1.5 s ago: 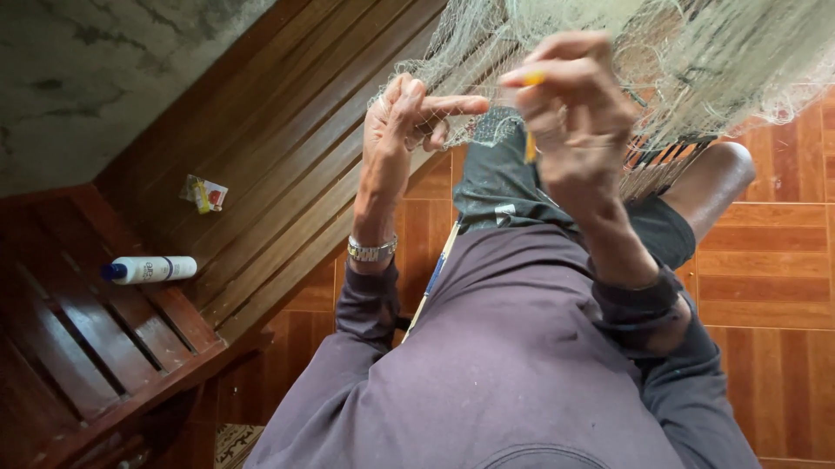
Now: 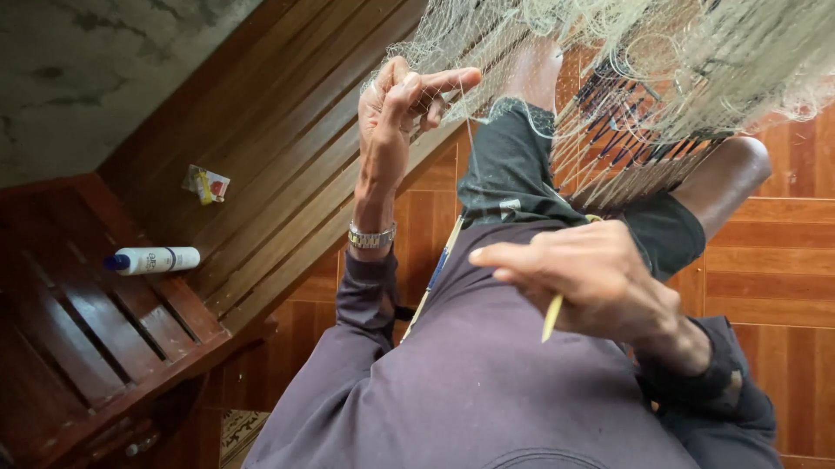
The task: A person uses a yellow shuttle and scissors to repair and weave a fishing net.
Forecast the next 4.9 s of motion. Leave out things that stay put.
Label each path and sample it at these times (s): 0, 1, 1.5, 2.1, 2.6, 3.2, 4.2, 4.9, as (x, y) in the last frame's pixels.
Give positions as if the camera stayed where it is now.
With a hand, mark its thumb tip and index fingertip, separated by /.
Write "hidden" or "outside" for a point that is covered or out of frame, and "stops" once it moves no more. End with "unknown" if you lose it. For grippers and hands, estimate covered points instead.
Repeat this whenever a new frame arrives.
yellow netting shuttle: (564, 289) (456, 270) (449, 266) (483, 236) (572, 168) (536, 115) (524, 105) (498, 112)
white fishing net: (613, 52) (613, 51) (616, 54) (616, 47) (644, 36) (675, 8) (702, 3) outside
left hand: (418, 79)/(395, 99) (420, 86)/(466, 84) (460, 99)/(409, 101) (419, 71)/(403, 102) (422, 64)/(421, 98) (447, 67)/(467, 101) (468, 75)/(487, 116) (479, 97)/(471, 138)
right hand: (504, 279)/(482, 259) (445, 266)/(405, 274) (440, 262)/(383, 256) (462, 246)/(456, 207) (566, 163)/(561, 159) (552, 128)/(543, 115) (544, 112)/(532, 102) (510, 119)/(507, 102)

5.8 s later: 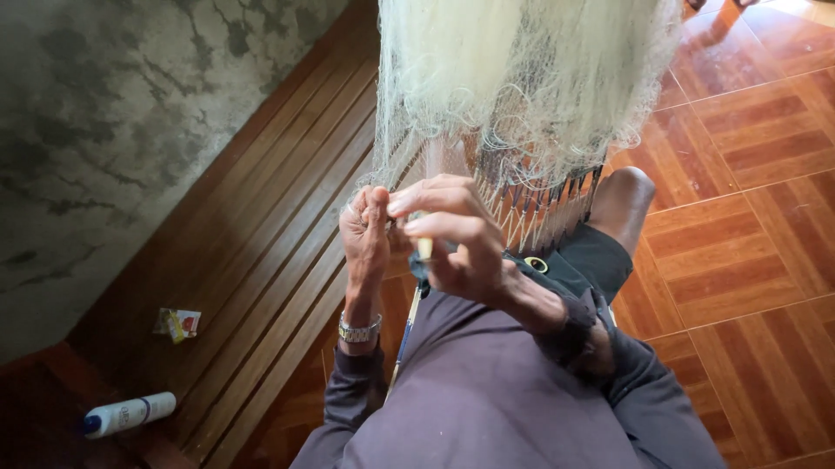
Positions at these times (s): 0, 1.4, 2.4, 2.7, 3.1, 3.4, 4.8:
yellow netting shuttle: (425, 241) (453, 204) (558, 203) (583, 198) (609, 206) (621, 233) (524, 281)
white fishing net: (515, 85) (504, 84) (489, 106) (490, 107) (491, 109) (492, 109) (493, 116)
left hand: (375, 195)/(383, 223) (360, 193)/(359, 224) (362, 197)/(350, 216) (364, 198)/(350, 217) (362, 195)/(351, 217) (363, 192)/(353, 215) (371, 193)/(362, 215)
right hand: (415, 245)/(406, 234) (428, 211)/(421, 203) (490, 201)/(481, 206) (519, 186)/(505, 187) (548, 197)/(530, 195) (546, 229)/(527, 225) (447, 289)/(436, 288)

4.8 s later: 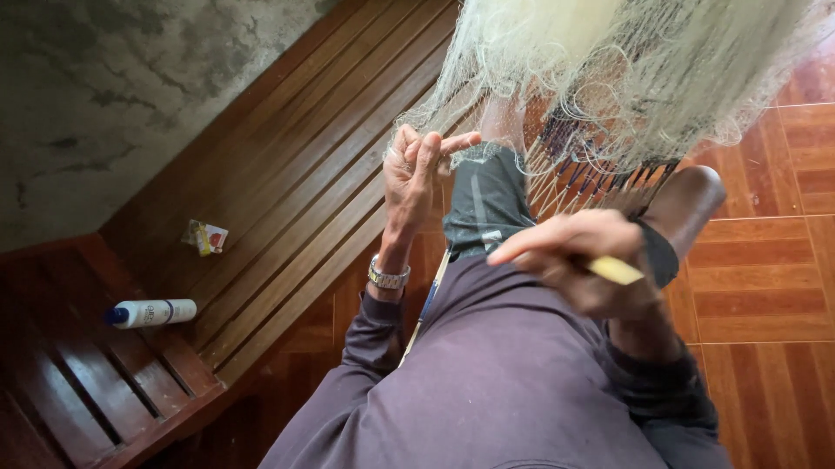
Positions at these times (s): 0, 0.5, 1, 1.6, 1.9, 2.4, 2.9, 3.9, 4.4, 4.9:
yellow netting shuttle: (605, 267) (464, 314) (469, 286) (509, 150) (505, 145) (485, 151) (472, 157) (478, 257) (497, 204) (512, 240)
white fishing net: (600, 72) (600, 68) (602, 61) (610, 57) (609, 60) (610, 55) (624, 39) (617, 46) (619, 47) (602, 56)
left hand: (437, 137)/(422, 160) (445, 147)/(423, 158) (448, 145)/(428, 159) (450, 146)/(427, 165) (454, 149)/(430, 169) (446, 150)/(423, 172) (458, 156)/(426, 168) (437, 157)/(419, 165) (416, 152)/(409, 162) (419, 153)/(410, 161)
right hand: (514, 259)/(500, 254) (427, 300)/(411, 306) (440, 277)/(423, 261) (534, 155)/(519, 149) (519, 152)/(513, 141) (508, 148)/(498, 139) (489, 161)/(485, 150) (470, 264)/(456, 238) (485, 210)/(462, 185) (483, 225)/(479, 205)

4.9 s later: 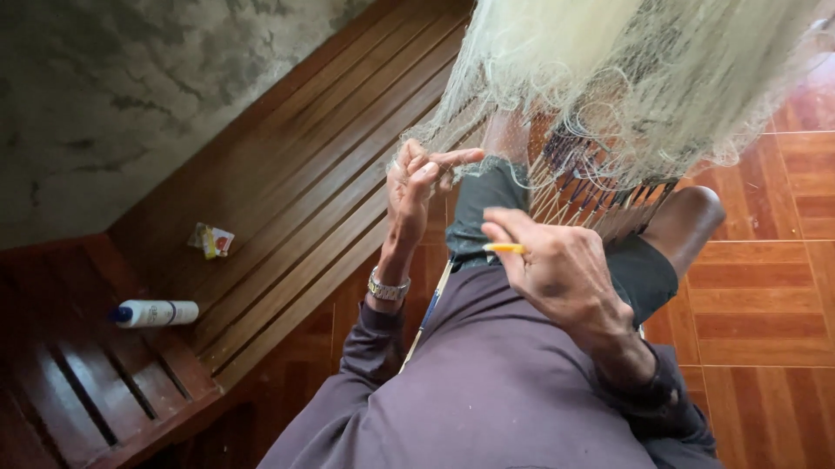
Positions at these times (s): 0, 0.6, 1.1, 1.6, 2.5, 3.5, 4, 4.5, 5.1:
yellow netting shuttle: (514, 249) (416, 321) (366, 291) (373, 304) (495, 247) (504, 264) (498, 267) (501, 266) (508, 263)
white fishing net: (603, 78) (605, 85) (605, 90) (610, 85) (598, 111) (604, 108) (605, 112) (605, 108) (587, 122)
left hand: (426, 163)/(417, 172) (448, 161)/(432, 172) (478, 149)/(446, 168) (474, 140)/(443, 162) (459, 133)/(426, 146) (496, 148)/(485, 131) (481, 146)/(474, 131) (495, 141)/(466, 131) (486, 130)/(472, 126)
right hand: (486, 234)/(483, 215) (399, 287)/(375, 283) (333, 268)/(353, 268) (344, 275)/(358, 282) (493, 258)/(492, 246) (525, 252)/(503, 243) (512, 267)/(503, 272) (504, 273)/(491, 274) (521, 272)/(495, 249)

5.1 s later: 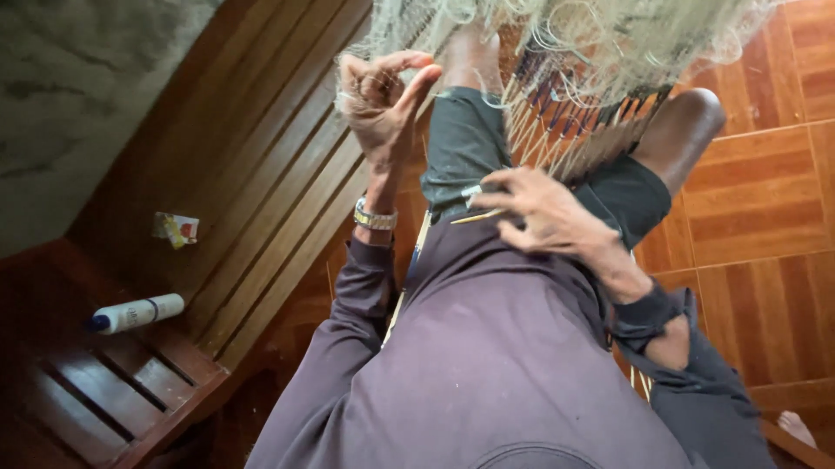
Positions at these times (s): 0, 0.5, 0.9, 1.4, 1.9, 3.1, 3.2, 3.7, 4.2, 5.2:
yellow-handled scissors: (545, 190) (537, 184) (550, 198) (547, 189) (587, 181) (442, 121) (439, 122) (486, 156) (504, 174) (515, 184)
white fishing net: (555, 42) (546, 56) (550, 55) (532, 28) (543, 15) (555, 7) (554, 7) (533, 8) (553, 2) outside
left hand: (435, 70)/(417, 67) (429, 98)/(375, 99) (432, 113)/(371, 114) (429, 131)/(370, 120) (414, 152)/(394, 107) (434, 154)/(380, 120) (434, 152)/(378, 123) (390, 119)/(354, 116) (324, 83)/(337, 100) (283, 70)/(304, 85)
right hand: (502, 222)/(471, 202) (558, 186)/(538, 177) (551, 206)/(557, 200) (562, 207)/(563, 181) (600, 205)/(608, 167) (466, 149)/(475, 99) (466, 147)/(474, 99) (508, 172)/(507, 138) (521, 186)/(515, 161) (487, 219)/(480, 215)

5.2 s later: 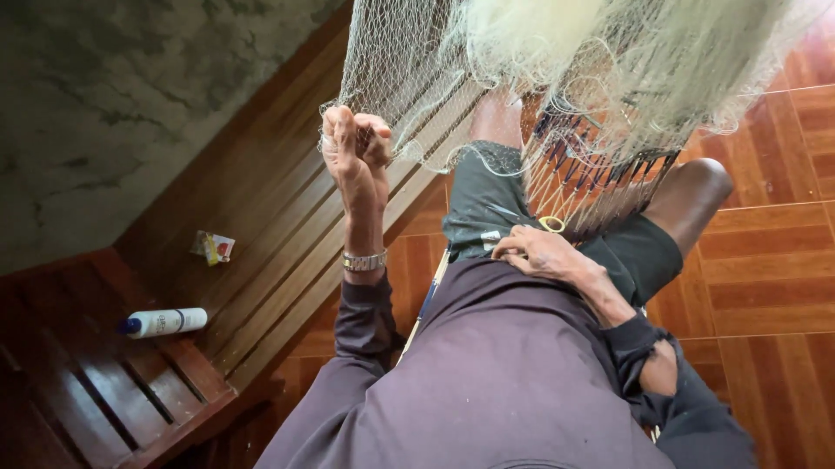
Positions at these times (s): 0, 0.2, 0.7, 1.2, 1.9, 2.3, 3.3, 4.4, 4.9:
yellow netting shuttle: (511, 254) (508, 258) (506, 243) (526, 198) (552, 156) (574, 152) (557, 155) (548, 148) (532, 151)
white fishing net: (568, 68) (559, 71) (550, 75) (568, 64) (591, 45) (585, 46) (583, 47) (595, 50) (576, 47)
left hand: (340, 113)/(355, 126) (339, 110)/(353, 124) (331, 110)/(344, 129) (335, 111)/(348, 129) (379, 98)/(395, 90) (354, 79)/(390, 81) (384, 90)/(406, 98) (408, 81)/(416, 82) (376, 101)/(409, 96)
right hand: (503, 260)/(496, 256) (502, 262)/(500, 257) (508, 247)/(501, 241) (526, 179)/(505, 168) (533, 138)/(515, 127) (556, 128)/(541, 124) (560, 132)/(548, 139) (557, 125)/(545, 126) (543, 126)/(533, 128)

